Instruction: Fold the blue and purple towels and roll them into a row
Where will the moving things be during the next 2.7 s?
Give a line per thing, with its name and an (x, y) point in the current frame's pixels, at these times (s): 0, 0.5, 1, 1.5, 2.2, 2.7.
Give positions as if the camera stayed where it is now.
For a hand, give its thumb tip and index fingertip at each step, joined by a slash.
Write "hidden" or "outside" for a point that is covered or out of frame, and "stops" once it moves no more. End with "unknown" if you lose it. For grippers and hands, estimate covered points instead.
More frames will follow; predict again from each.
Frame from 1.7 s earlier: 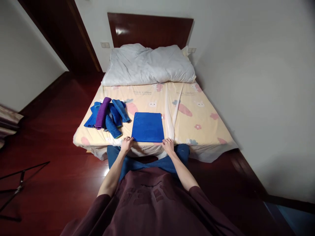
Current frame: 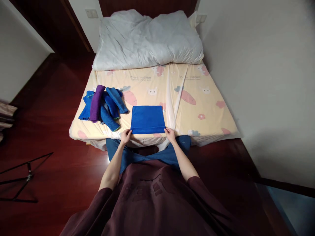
left hand: (131, 130)/(131, 131) (131, 129)/(131, 130) (138, 135)/(140, 128) (134, 132)/(138, 126) (131, 140)/(137, 134) (129, 139)/(133, 135)
right hand: (164, 128)/(164, 130) (164, 127)/(164, 129) (160, 134)/(157, 129) (163, 132)/(159, 126) (165, 137)/(160, 133) (167, 138)/(163, 134)

